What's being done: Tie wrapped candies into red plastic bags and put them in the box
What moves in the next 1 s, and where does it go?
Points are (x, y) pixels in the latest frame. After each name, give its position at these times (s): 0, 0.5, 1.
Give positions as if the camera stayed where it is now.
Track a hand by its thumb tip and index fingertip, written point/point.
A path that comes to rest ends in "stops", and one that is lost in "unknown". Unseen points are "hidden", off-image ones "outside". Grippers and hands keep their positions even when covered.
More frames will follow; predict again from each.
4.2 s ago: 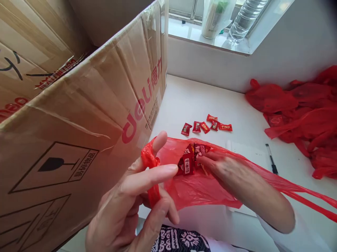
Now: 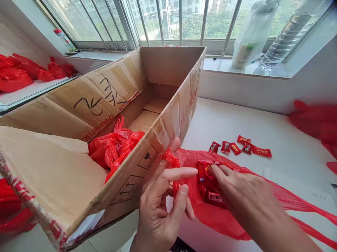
red plastic bag of candies: (211, 190) (223, 191) (213, 187)
left hand: (187, 185)/(197, 179) (199, 189)/(216, 178) (198, 185)/(211, 167)
right hand: (227, 187)/(211, 177) (264, 154)/(270, 147) (232, 187)/(219, 180)

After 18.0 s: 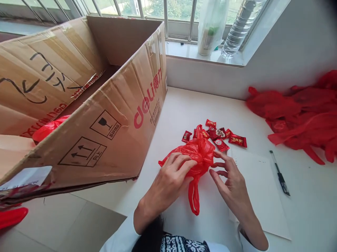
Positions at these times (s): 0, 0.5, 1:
red plastic bag of candies: (194, 157) (195, 161) (197, 169)
left hand: (191, 173)/(199, 165) (164, 161)/(167, 161) (190, 179)/(201, 182)
right hand: (212, 168)/(213, 153) (229, 168)/(228, 171) (215, 176)/(207, 178)

